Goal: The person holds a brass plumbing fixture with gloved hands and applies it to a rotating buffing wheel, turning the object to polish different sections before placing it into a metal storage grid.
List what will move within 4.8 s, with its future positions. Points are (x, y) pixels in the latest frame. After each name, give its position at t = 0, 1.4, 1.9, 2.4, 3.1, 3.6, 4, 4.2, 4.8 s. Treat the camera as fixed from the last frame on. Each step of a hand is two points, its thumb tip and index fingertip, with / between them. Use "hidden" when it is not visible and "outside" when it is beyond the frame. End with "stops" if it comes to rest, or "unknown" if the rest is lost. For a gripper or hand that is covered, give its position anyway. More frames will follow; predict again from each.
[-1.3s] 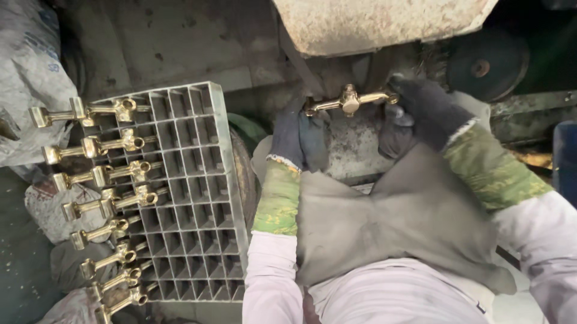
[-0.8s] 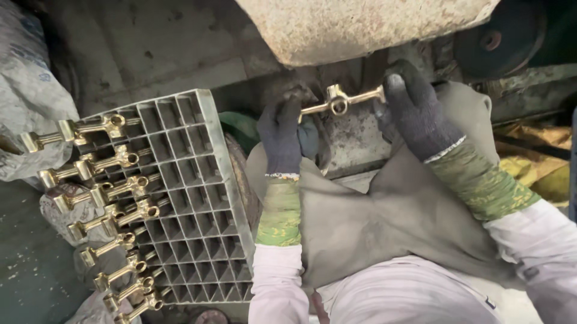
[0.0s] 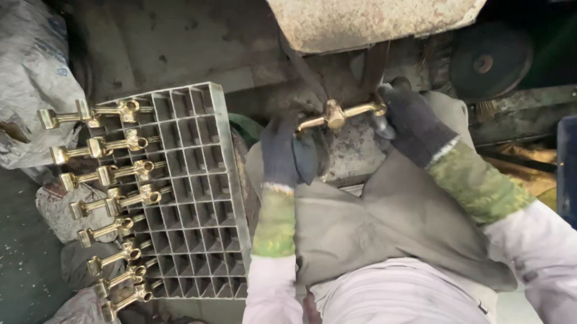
brass plumbing fixture: (334, 115) (349, 103) (337, 101) (330, 101) (363, 195) (376, 130) (368, 120) (371, 108) (366, 126)
left hand: (300, 124)/(298, 115) (300, 99)/(310, 108) (305, 101)/(303, 97) (305, 107)/(305, 96) (345, 212)/(339, 182) (356, 118)/(357, 117) (354, 94)/(357, 97) (350, 93)/(359, 97) (351, 101)/(354, 104)
right hand: (381, 84)/(377, 101) (401, 71)/(391, 83) (389, 85)/(386, 78) (375, 84)/(370, 90) (382, 203)/(372, 139) (368, 143)/(363, 119) (362, 137)/(351, 119) (359, 125)/(354, 123) (357, 143)/(346, 121)

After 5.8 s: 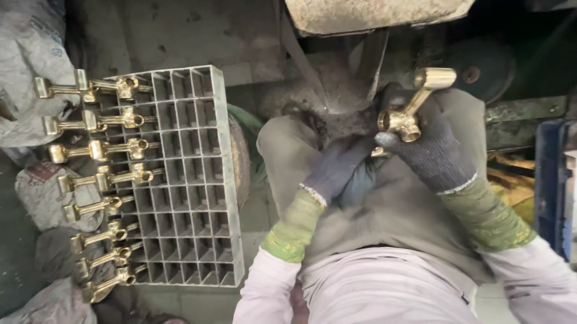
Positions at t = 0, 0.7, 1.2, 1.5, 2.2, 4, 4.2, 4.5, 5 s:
brass plumbing fixture: (401, 123) (372, 102) (368, 105) (364, 106) (365, 149) (121, 193) (122, 192) hidden hidden
reddish-brown polishing compound bar: hidden hidden hidden hidden hidden hidden hidden (556, 98) (453, 99)
left hand: (367, 149)/(362, 131) (359, 80)/(363, 87) (357, 88)/(353, 86) (347, 85)/(351, 90) (347, 135)/(344, 127) (76, 186)/(85, 208) (111, 181)/(104, 177) (232, 124)/(239, 112) (280, 122)/(280, 105)
right hand: (380, 139)/(397, 108) (360, 119)/(352, 102) (364, 119)/(364, 97) (355, 124)/(346, 110) (357, 166)/(347, 135) unknown

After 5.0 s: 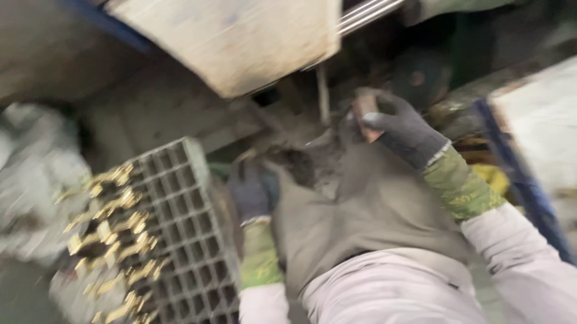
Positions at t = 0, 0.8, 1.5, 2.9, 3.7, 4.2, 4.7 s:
reddish-brown polishing compound bar: (366, 112) (433, 77) (496, 90) stops
green polishing compound bar: hidden hidden hidden (309, 116) (314, 114) (569, 10) hidden
left hand: (254, 167)/(250, 153) (245, 163)/(244, 154) (243, 142)/(245, 141) (251, 150)/(253, 145) (249, 154)/(251, 150) (247, 153)/(245, 148) (257, 136)/(257, 135)
right hand: (368, 116)/(360, 100) (416, 90)/(427, 73) outside (304, 126)/(301, 118) (310, 131)/(310, 111) (519, 21)/outside unknown

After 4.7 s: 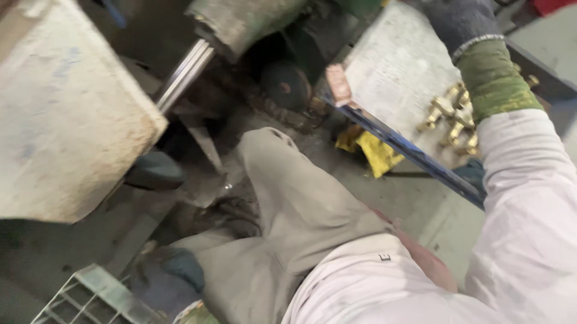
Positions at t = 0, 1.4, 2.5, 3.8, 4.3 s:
brass plumbing fixture: hidden (238, 203) (221, 177) (213, 192) (198, 201)
left hand: (150, 250)/(154, 241) (200, 252)/(189, 239) (192, 210)/(196, 206) (194, 201)/(204, 196) (175, 222)/(174, 218)

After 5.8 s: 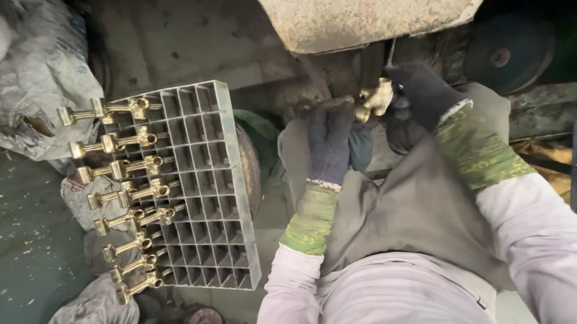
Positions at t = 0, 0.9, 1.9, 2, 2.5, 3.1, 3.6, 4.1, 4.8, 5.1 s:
brass plumbing fixture: (378, 98) (388, 114) (363, 96) (368, 103) (368, 117) (365, 93) (386, 116) (384, 87) (402, 134) (390, 134)
left hand: (349, 113)/(348, 106) (340, 100)/(344, 89) (317, 93)/(321, 87) (316, 99)/(322, 91) (342, 73)/(337, 63) (354, 78)/(355, 68) (365, 141)/(364, 120) (400, 123)/(390, 128) (383, 155)/(368, 145) (381, 104)/(367, 84)
right hand: (394, 91)/(383, 84) (447, 104)/(431, 102) (410, 67)/(398, 76) (415, 85)/(411, 78) (388, 159)/(379, 127) (364, 119)/(364, 128) (426, 81)/(421, 65) (392, 53)/(390, 38) (418, 116)/(423, 98) (415, 130)/(415, 108)

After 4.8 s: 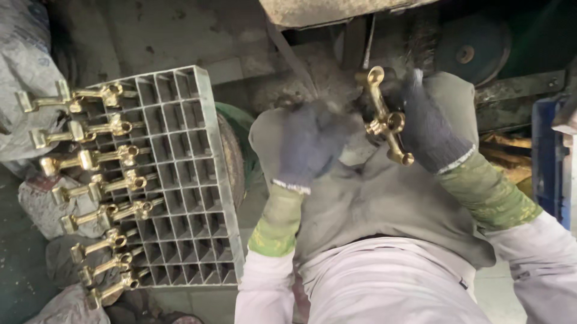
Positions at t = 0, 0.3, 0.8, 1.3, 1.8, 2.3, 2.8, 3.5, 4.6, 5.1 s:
brass plumbing fixture: (386, 122) (375, 118) (349, 76) (359, 88) (382, 84) (375, 94) (376, 127) (352, 90) (377, 86) (378, 150)
left hand: (369, 128)/(355, 122) (368, 83)/(356, 64) (337, 47)/(336, 47) (330, 80)/(331, 81) (390, 117)/(375, 115) (364, 97)/(369, 109) (356, 125)/(342, 96) (339, 61)/(342, 68) (380, 99)/(382, 111) (364, 105)/(352, 99)
right hand: (401, 104)/(405, 89) (398, 118)/(398, 98) (351, 114)/(348, 110) (388, 96)/(384, 104) (396, 41)/(398, 24) (381, 91)/(378, 83) (392, 109)/(378, 124) (364, 99)/(361, 113) (380, 76)/(369, 72) (391, 100)/(366, 123)

